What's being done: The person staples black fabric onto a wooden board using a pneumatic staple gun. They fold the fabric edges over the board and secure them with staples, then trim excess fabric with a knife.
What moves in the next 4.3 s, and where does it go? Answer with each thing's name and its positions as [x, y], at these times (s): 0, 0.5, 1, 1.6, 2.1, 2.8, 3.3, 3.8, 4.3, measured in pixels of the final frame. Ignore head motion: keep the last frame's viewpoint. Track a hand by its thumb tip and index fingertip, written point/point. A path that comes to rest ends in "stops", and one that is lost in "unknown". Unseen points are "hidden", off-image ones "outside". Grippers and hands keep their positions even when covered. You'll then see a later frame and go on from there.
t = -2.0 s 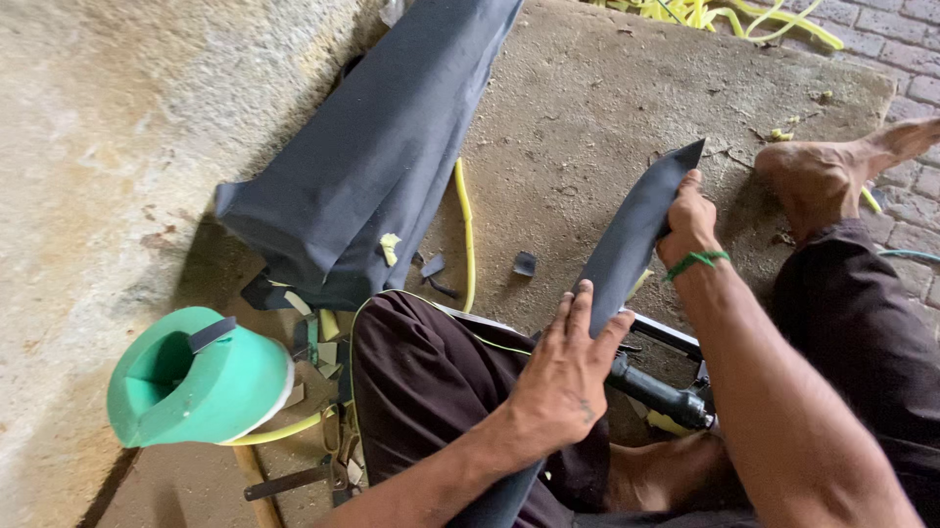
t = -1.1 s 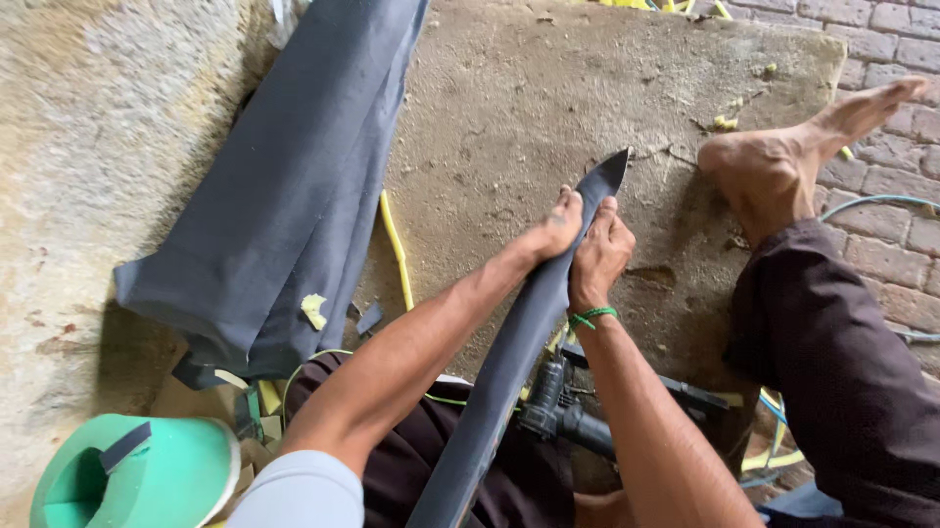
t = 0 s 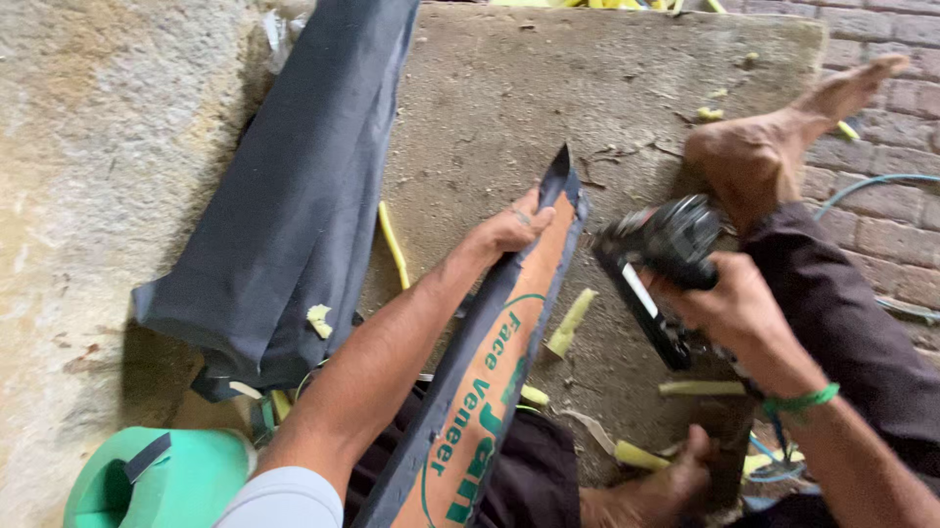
black fabric-covered wooden board: [485, 359] [495, 352] [487, 361] [505, 370] [498, 379] [501, 372] [482, 382] stops
pneumatic staple gun: [673, 271] [646, 221] [651, 277] [632, 316] [632, 316] [632, 316] [608, 298] [655, 271] [636, 248]
left hand: [554, 209]/[543, 177] [564, 221]/[543, 172] [555, 226]/[530, 172] [595, 182]/[555, 156] [544, 216]/[547, 209] [554, 227]/[544, 200] [552, 249]/[543, 202] [532, 256]/[530, 204] [535, 264]/[537, 210]
right hand: [660, 296]/[655, 286] [622, 225]/[638, 237] [609, 304]/[648, 248] [582, 236]/[551, 257] [589, 231]/[565, 256] [582, 243]/[556, 271] [589, 323]/[614, 304] [627, 263]/[646, 255] [612, 250]/[627, 257]

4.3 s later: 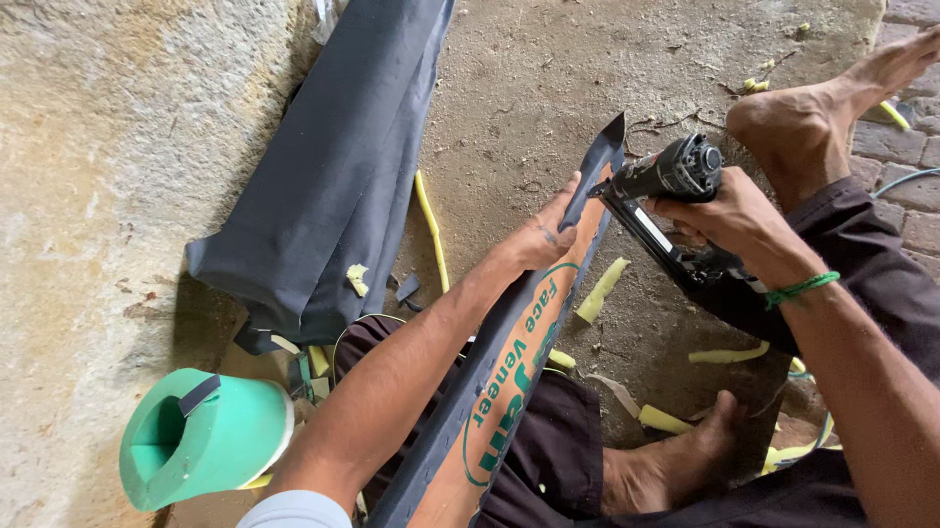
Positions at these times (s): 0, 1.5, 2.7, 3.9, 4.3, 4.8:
black fabric-covered wooden board: [507, 345] [511, 339] [500, 335] [507, 356] [499, 371] [496, 403]
pneumatic staple gun: [676, 205] [668, 245] [647, 263] [653, 328] stops
left hand: [569, 231]/[573, 177] [571, 225]/[573, 162] [576, 251]/[567, 158] [595, 174]/[583, 159] [520, 251]/[557, 280] [545, 307]/[531, 258]
right hand: [651, 209]/[665, 218] [652, 243]/[648, 240] [625, 259]/[632, 262] [572, 271]/[563, 293] [569, 269]/[561, 293] [578, 291]/[545, 302]

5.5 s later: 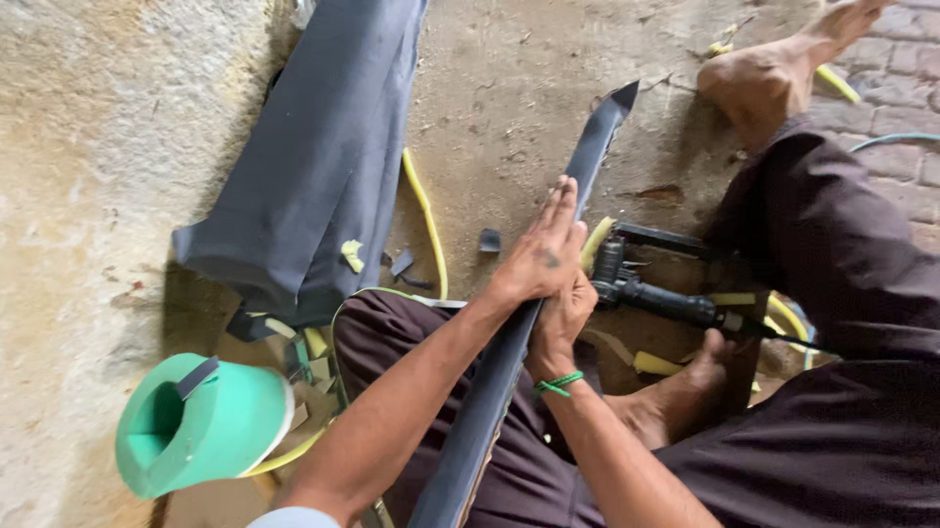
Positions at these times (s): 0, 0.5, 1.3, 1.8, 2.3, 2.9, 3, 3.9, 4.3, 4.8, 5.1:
black fabric-covered wooden board: [510, 337] [491, 333] [467, 348] [464, 354] [464, 351] [461, 350] [460, 350] [466, 348] [498, 397] [491, 430] [506, 422]
pneumatic staple gun: [656, 279] [656, 279] [629, 250] [593, 252] [579, 263] [555, 286] [557, 288] [623, 285] [658, 272] stops
left hand: [573, 223]/[556, 179] [549, 224]/[533, 182] [507, 250]/[504, 202] [515, 263]/[507, 202] [524, 282]/[504, 197] [497, 210]/[522, 201] [491, 209]/[506, 194] [508, 274]/[501, 208] [467, 452]/[458, 364] [538, 289]/[563, 283] [571, 279]/[589, 288]
right hand: [566, 261]/[541, 276] [553, 252]/[528, 272] [623, 276]/[634, 248] [581, 263]/[593, 253] [571, 283]/[588, 272] [552, 311]/[567, 295] [553, 315]/[564, 294] [612, 308]/[619, 282] [597, 226]/[586, 255] [573, 310]/[553, 265] [609, 338]/[582, 341]

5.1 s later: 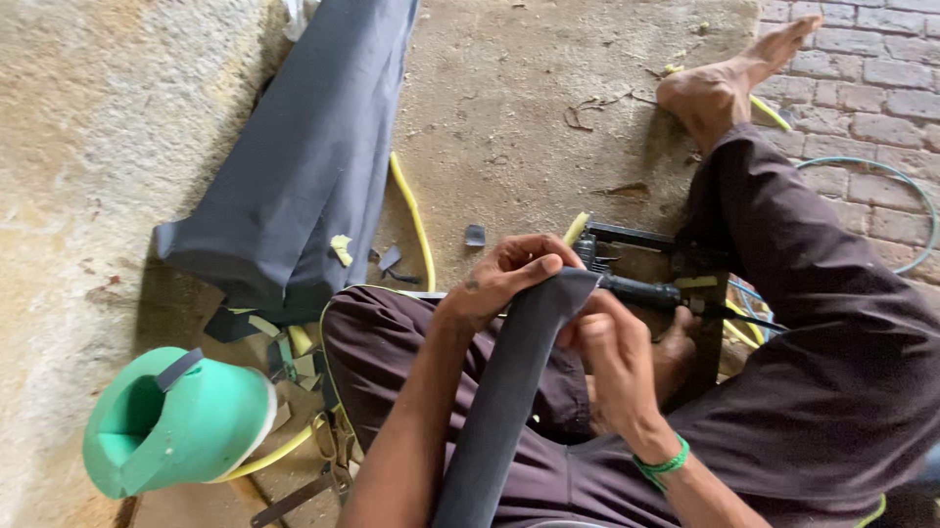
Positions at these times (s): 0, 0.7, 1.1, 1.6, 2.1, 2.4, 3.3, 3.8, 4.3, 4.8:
black fabric-covered wooden board: [502, 396] [478, 404] [404, 416] [384, 416] [389, 420] [390, 433] [396, 435] [402, 448] stops
pneumatic staple gun: [636, 274] [636, 274] [636, 274] [636, 274] [636, 274] [636, 274] [605, 243] [488, 291] [480, 299] [497, 304]
left hand: [558, 262]/[574, 271] [557, 272]/[554, 275] [433, 326]/[408, 281] [399, 351]/[400, 293] [405, 335]/[381, 283] [392, 297]/[416, 293] [409, 295]/[410, 291] [425, 299]/[411, 294] [426, 304]/[411, 297] [427, 315]/[405, 290]
right hand: [593, 313]/[569, 319] [534, 290]/[563, 293] [436, 284]/[436, 312] [405, 273]/[413, 299] [422, 278]/[422, 298] [409, 293]/[402, 309] [597, 278]/[604, 249] [462, 316]/[466, 297] [455, 316]/[452, 284] [472, 326]/[472, 299]

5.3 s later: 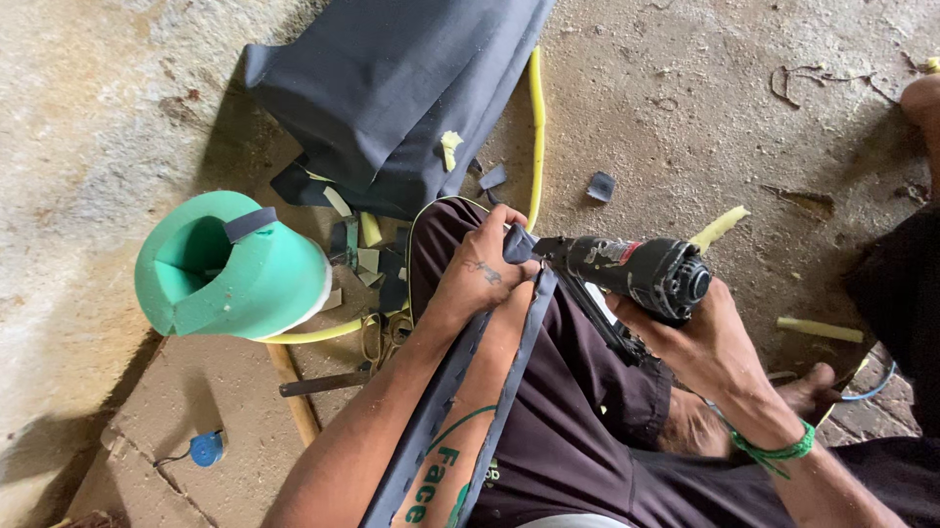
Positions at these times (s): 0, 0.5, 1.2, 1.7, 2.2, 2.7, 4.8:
black fabric-covered wooden board: [470, 393] [468, 386] [462, 400] [466, 400] [463, 404] [495, 356] [571, 229]
pneumatic staple gun: [629, 282] [608, 280] [604, 311] [614, 306] [615, 304] [742, 305] [712, 288]
left hand: [537, 268]/[518, 225] [493, 253]/[526, 244] [518, 277]/[509, 220] [529, 292]/[518, 215] [533, 313]/[521, 214] [635, 178]/[656, 72] unknown
right hand: [611, 308]/[616, 288] [593, 311]/[599, 285] [594, 341]/[607, 320] [603, 337]/[609, 307] [606, 338]/[627, 321] [719, 346]/[728, 284] [708, 59]/[703, 41]

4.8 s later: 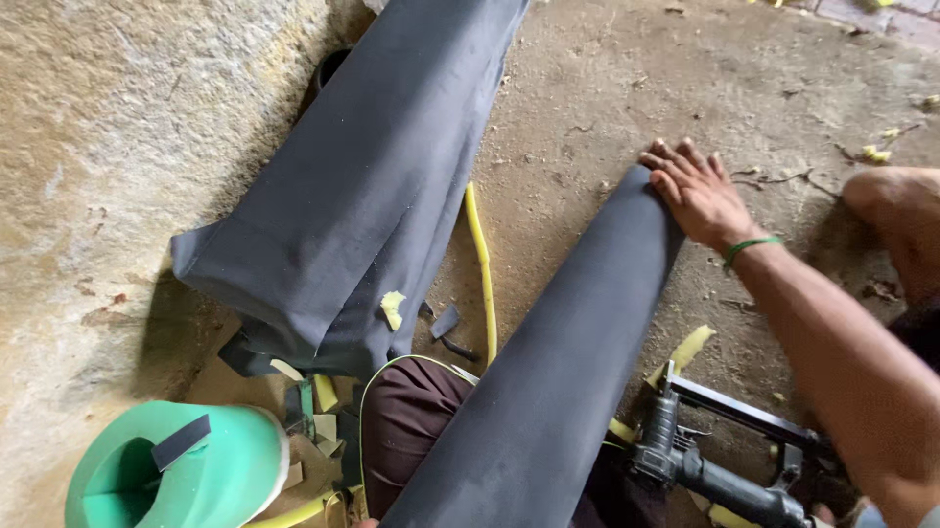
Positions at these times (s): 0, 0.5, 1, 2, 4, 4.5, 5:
black fabric-covered wooden board: [551, 367] [539, 367] outside outside hidden hidden hidden
board with loosely draped black fabric: [352, 176] [352, 176] [352, 176] [352, 176] [352, 176] [334, 171] [533, 78]
right hand: [654, 183]/[644, 161] [513, 468]/[504, 400] outside outside unknown

